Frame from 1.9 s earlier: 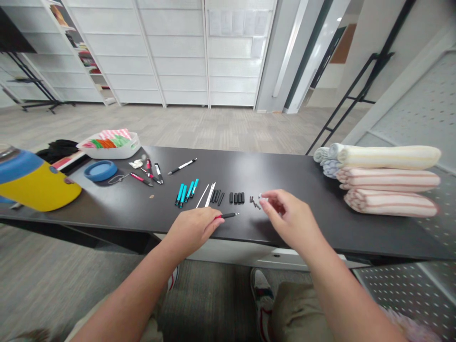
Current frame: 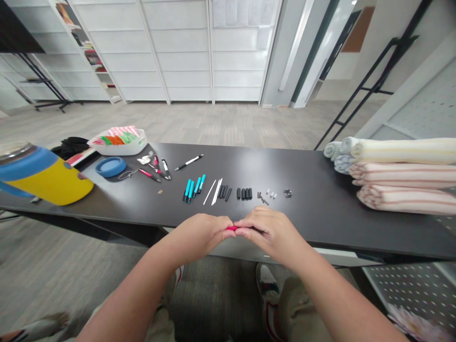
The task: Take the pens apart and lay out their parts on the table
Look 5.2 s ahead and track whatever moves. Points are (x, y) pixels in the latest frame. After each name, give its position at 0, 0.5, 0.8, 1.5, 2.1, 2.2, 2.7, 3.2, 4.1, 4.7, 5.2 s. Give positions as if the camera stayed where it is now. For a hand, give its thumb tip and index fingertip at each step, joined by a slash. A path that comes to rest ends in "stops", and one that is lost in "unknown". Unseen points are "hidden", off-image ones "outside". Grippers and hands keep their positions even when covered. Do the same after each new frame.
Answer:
pink pen with white refill: (231, 228) (227, 231) (227, 232) (231, 228) (232, 229) (232, 230) (231, 229) (229, 227) (214, 211) stops
black rubber grip sleeve: (244, 228) (235, 232) (232, 232) (241, 228) (243, 230) (243, 231) (243, 229) (246, 227) hidden hidden hidden
black pen front tube: hidden hidden hidden hidden hidden hidden hidden (235, 227) (223, 207) stops
left hand: (232, 235)/(225, 236) (227, 233)/(222, 245) (224, 233)/(219, 246) (229, 231)/(225, 242) (230, 232)/(222, 239) (231, 233)/(223, 242) (230, 230)/(221, 241) (226, 229)/(214, 239) (213, 214)/(206, 226) stops
right hand: (237, 234)/(236, 230) (238, 238)/(231, 233) (238, 236)/(233, 232) (236, 236)/(232, 228) (234, 237)/(232, 232) (234, 237)/(232, 231) (240, 234)/(237, 228) (249, 230)/(245, 225) (242, 218)/(238, 216) (245, 213)/(235, 213) (241, 220)/(232, 219)

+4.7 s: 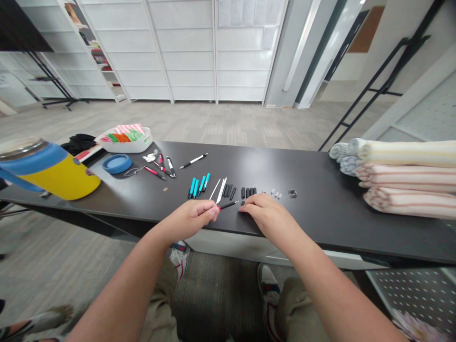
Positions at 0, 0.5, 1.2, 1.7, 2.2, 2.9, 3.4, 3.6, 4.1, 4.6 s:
pink pen with white refill: (219, 207) (220, 209) (219, 207) (220, 208) (220, 218) (233, 214) stops
black pen front tube: (228, 204) (228, 205) (228, 204) (228, 204) (236, 217) (249, 213) stops
left hand: (219, 211)/(211, 223) (219, 212)/(211, 223) (218, 210)/(211, 222) (219, 210)/(211, 222) (225, 223)/(221, 227) (232, 221)/(225, 217) stops
right hand: (250, 212)/(239, 212) (246, 219)/(237, 217) (245, 214)/(243, 210) (246, 211)/(243, 209) (237, 222)/(233, 212) (245, 217)/(243, 215) (247, 217)/(242, 210) (247, 219)/(245, 220) (246, 219)/(242, 216) (250, 217)/(247, 216)

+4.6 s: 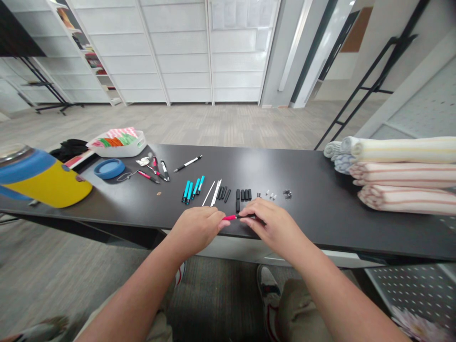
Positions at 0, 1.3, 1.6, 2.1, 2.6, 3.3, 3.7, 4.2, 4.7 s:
pink pen with white refill: (229, 218) (219, 201) (220, 203) (219, 202) (219, 201) (222, 204) (220, 202) stops
black pen front tube: (244, 217) (252, 202) (252, 203) (259, 200) (256, 197) (273, 192) (283, 190) (275, 194) (265, 191)
small metal spring: hidden hidden hidden (249, 200) (251, 196) (249, 202) (272, 196) (267, 201) hidden
left hand: (227, 224)/(219, 223) (203, 208)/(213, 201) (205, 210)/(215, 203) (204, 209)/(213, 203) (203, 208)/(212, 201) (206, 211)/(217, 204) (204, 208)/(213, 201) stops
right hand: (244, 220)/(241, 219) (254, 207)/(250, 204) (253, 207)/(249, 204) (256, 205)/(252, 202) (262, 200)/(256, 197) (255, 204)/(253, 207) (280, 198)/(280, 198) (272, 202)/(273, 204) (268, 198)/(266, 190)

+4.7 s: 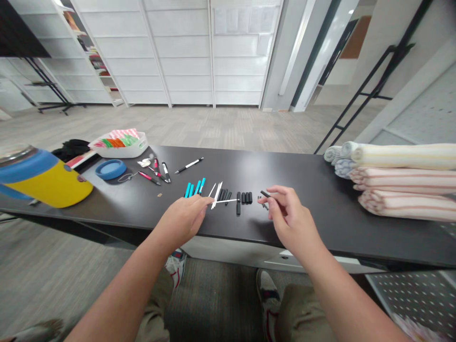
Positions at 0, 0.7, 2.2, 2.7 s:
pink pen with white refill: (219, 201) (208, 190) (221, 208) (215, 213)
black pen front tube: (266, 195) (241, 202) (231, 198) (231, 198)
left hand: (203, 210)/(212, 203) (195, 201)/(202, 194) (207, 216)/(218, 208) (214, 218)/(213, 213)
right hand: (270, 202)/(267, 194) (249, 208)/(246, 205) (239, 208)/(237, 212) (241, 209)/(238, 214)

